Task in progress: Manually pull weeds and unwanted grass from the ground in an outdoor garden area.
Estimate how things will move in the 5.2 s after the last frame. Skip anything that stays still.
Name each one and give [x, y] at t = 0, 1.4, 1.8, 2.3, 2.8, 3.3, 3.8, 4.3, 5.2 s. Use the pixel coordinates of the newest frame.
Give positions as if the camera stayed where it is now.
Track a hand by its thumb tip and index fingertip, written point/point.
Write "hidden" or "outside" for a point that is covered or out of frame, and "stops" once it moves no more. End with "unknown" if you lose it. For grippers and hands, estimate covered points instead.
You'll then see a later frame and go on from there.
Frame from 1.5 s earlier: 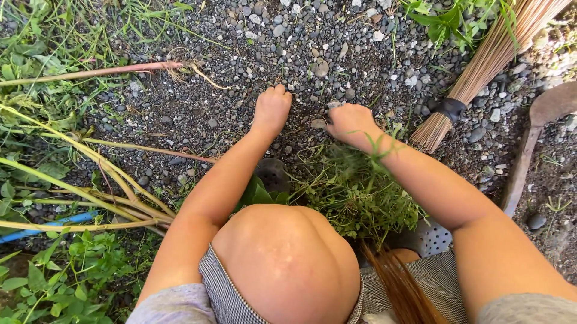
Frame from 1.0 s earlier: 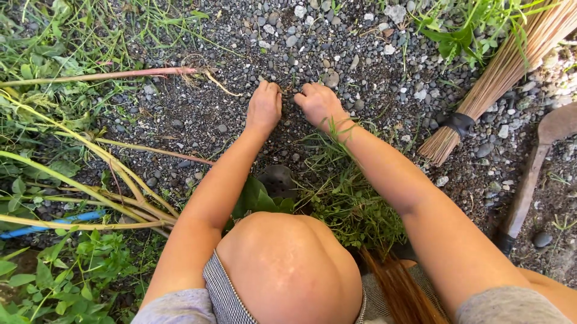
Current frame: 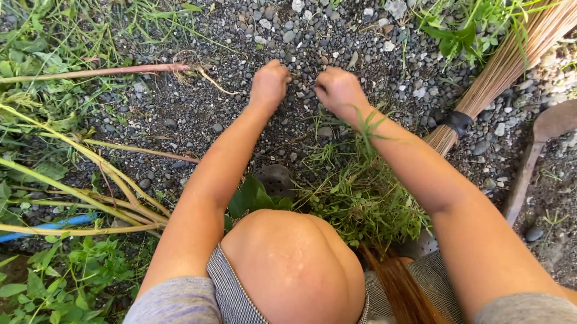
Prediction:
bunch of thin grassy weeds: [362, 193] [392, 221] [395, 220] [389, 220] [398, 222] [404, 193] stops
bunch of leafy green weeds: hidden hidden hidden hidden hidden outside outside outside [398, 13]
left hand: [287, 77]/[286, 77] [367, 194]/[378, 189] [366, 158]/[372, 152] [361, 151]/[363, 149] [377, 164]/[376, 161] [446, 125]/[441, 120] [435, 121]/[431, 112] outside [419, 38]/[410, 35]
right hand: [317, 87]/[322, 86] [397, 191]/[396, 188] [404, 177]/[402, 168] [382, 170]/[384, 170] [427, 192]/[424, 187] [475, 116]/[473, 104] [473, 110]/[468, 101] [433, 22]/[426, 21] [424, 44]/[442, 30]

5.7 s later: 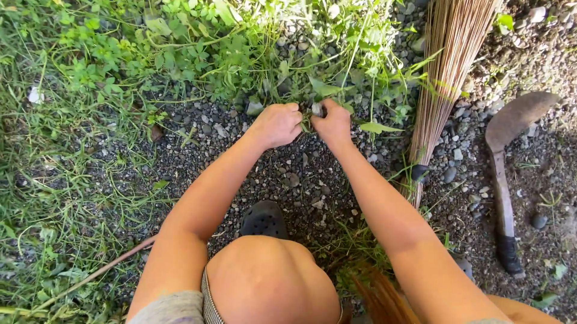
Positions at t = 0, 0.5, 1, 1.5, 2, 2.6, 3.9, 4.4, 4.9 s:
bunch of leafy green weeds: [298, 90] [260, 132] [277, 70] [289, 72] [238, 72] [257, 71] [241, 73] [260, 74] [271, 73]
small gray stone: [317, 110] [263, 177] [319, 81] [321, 79] [275, 95] [306, 100] [295, 51] hidden hidden
left hand: [299, 129]/[293, 127] [246, 177]/[240, 175] [304, 43]/[301, 28] [288, 42]/[288, 46] [229, 94]/[226, 94] [287, 73]/[282, 57] [248, 28]/[239, 16] [265, 47]/[260, 46] [292, 76]/[292, 71]
right hand: [314, 118]/[321, 110] [259, 182]/[258, 174] [318, 84]/[320, 67] [318, 82]/[319, 68] [271, 99]/[271, 85] [297, 98]/[307, 89] [288, 52]/[297, 42] [284, 34]/[291, 46] [292, 57]/[292, 62]

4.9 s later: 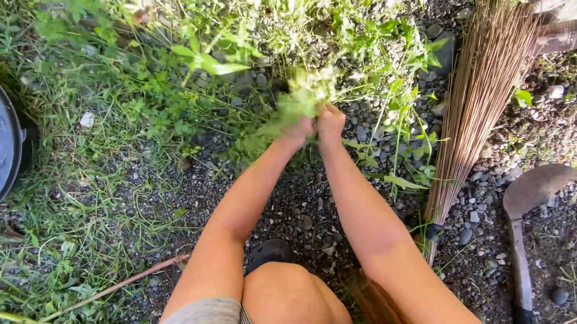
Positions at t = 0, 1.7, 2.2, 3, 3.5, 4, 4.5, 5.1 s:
bunch of leafy green weeds: [293, 112] [362, 197] [343, 228] hidden hidden hidden hidden hidden
bunch of mixed grass and weeds: hidden [180, 103] [180, 103] [197, 91] [186, 110] [242, 197] [205, 152] [211, 151]
left hand: [314, 122]/[314, 117] [335, 174]/[342, 178] [305, 234]/[301, 213] [232, 105]/[231, 107] [227, 130]/[228, 137] [270, 199]/[272, 194] [191, 98]/[177, 69] [243, 155]/[240, 147]
right hand: [316, 106]/[316, 109] [365, 172]/[365, 166] [350, 215]/[351, 208] [240, 104]/[249, 100] [221, 110]/[224, 117] [259, 174]/[263, 180] [217, 135]/[224, 119] [223, 128]/[226, 130]

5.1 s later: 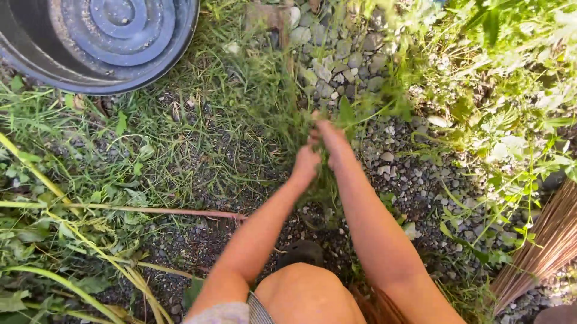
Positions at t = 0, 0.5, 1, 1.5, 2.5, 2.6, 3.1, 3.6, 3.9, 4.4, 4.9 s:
bunch of mixed grass and weeds: [311, 135] [284, 189] [275, 114] [218, 134] [250, 202] [256, 201] [256, 183] [265, 220] [255, 235] [241, 221] [249, 214]
left hand: [319, 151]/[319, 142] [268, 208]/[270, 188] [270, 102]/[267, 79] [203, 117]/[216, 127] [259, 137]/[254, 118] [257, 140]/[256, 127] [248, 136]/[243, 133] [270, 185]/[262, 190] [247, 225]/[241, 226] [247, 146]/[245, 145] [249, 146]/[246, 142]
right hand: [324, 120]/[319, 121] [287, 165]/[288, 165] [282, 123]/[293, 99] [229, 162]/[231, 120] [269, 219]/[271, 214] [268, 221]/[265, 212] [266, 166]/[270, 142] [273, 201]/[269, 191] [259, 219]/[246, 208] [272, 199]/[265, 185] [265, 191]/[265, 172]

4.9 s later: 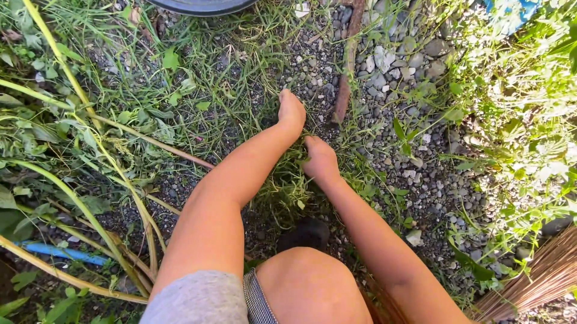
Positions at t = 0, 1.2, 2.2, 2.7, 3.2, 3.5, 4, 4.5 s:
bunch of mixed grass and weeds: [288, 176] [271, 170] [287, 192] [384, 227] outside outside outside hidden
left hand: [291, 116]/[288, 112] [275, 107]/[259, 106] [282, 169]/[275, 162] [391, 222]/[381, 208] [420, 296]/[429, 289] [438, 305]/[446, 301] [474, 264]/[474, 264] [547, 187]/[548, 182]
right hand: [301, 161]/[307, 143] [291, 154]/[292, 133] [295, 177]/[284, 159] [381, 225]/[375, 207] outside outside [571, 258]/[567, 261] outside

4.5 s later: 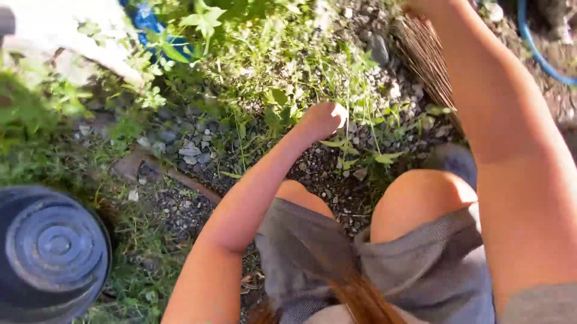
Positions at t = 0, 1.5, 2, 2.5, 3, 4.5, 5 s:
bunch of long-stemmed leafy weeds: [347, 99] [318, 104] [312, 84] [291, 93] [297, 97] [300, 99] [314, 68]
left hand: [339, 115]/[338, 106] [316, 89]/[318, 97] [361, 84]/[358, 90] [303, 81]/[296, 85] [301, 89]/[304, 95] [326, 79]/[320, 80] [341, 40]/[334, 47]
right hand: outside/[405, 1] [316, 58]/[320, 64] [331, 58]/[337, 71] [358, 78]/[369, 79] [364, 70]/[372, 76] [355, 42]/[358, 57] [322, 25]/[319, 28]

